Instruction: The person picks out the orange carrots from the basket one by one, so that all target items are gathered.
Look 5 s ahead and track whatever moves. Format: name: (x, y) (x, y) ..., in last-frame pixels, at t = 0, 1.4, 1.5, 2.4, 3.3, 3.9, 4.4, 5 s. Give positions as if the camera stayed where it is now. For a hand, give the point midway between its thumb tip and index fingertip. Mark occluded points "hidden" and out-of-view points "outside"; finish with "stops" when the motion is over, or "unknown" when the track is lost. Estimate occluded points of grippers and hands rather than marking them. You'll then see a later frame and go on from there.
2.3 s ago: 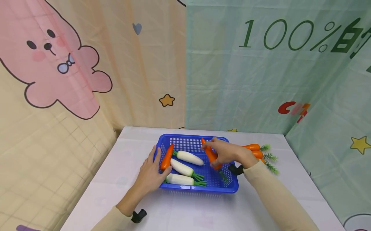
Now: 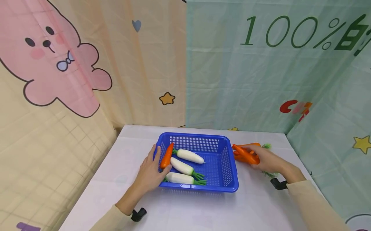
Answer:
orange toy carrot: (246, 155) (251, 167) stops
right hand: (246, 158) (254, 173) (254, 173) (242, 159) (185, 150) (168, 152) (163, 156) (162, 157)

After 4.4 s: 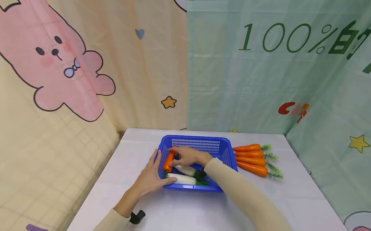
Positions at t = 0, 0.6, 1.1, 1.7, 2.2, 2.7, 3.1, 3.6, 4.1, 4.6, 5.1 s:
orange toy carrot: (169, 161) (169, 160) (169, 158) (170, 150) (173, 145) (177, 139) (178, 138) (180, 139) (186, 143) (196, 146) (209, 150)
right hand: (166, 158) (164, 159) (164, 156) (166, 149) (169, 142) (171, 137) (173, 134) (176, 137) (182, 141) (193, 147) (208, 150)

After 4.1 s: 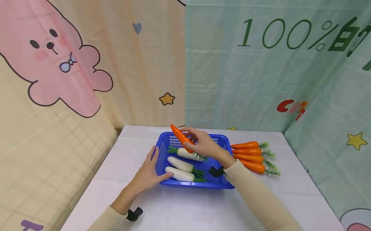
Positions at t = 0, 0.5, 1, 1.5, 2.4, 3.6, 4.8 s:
orange toy carrot: (183, 139) (193, 143) (207, 147) (218, 149) (235, 153) (249, 164) (250, 170)
right hand: (180, 137) (191, 143) (206, 147) (217, 150) (235, 155) (250, 168) (251, 175)

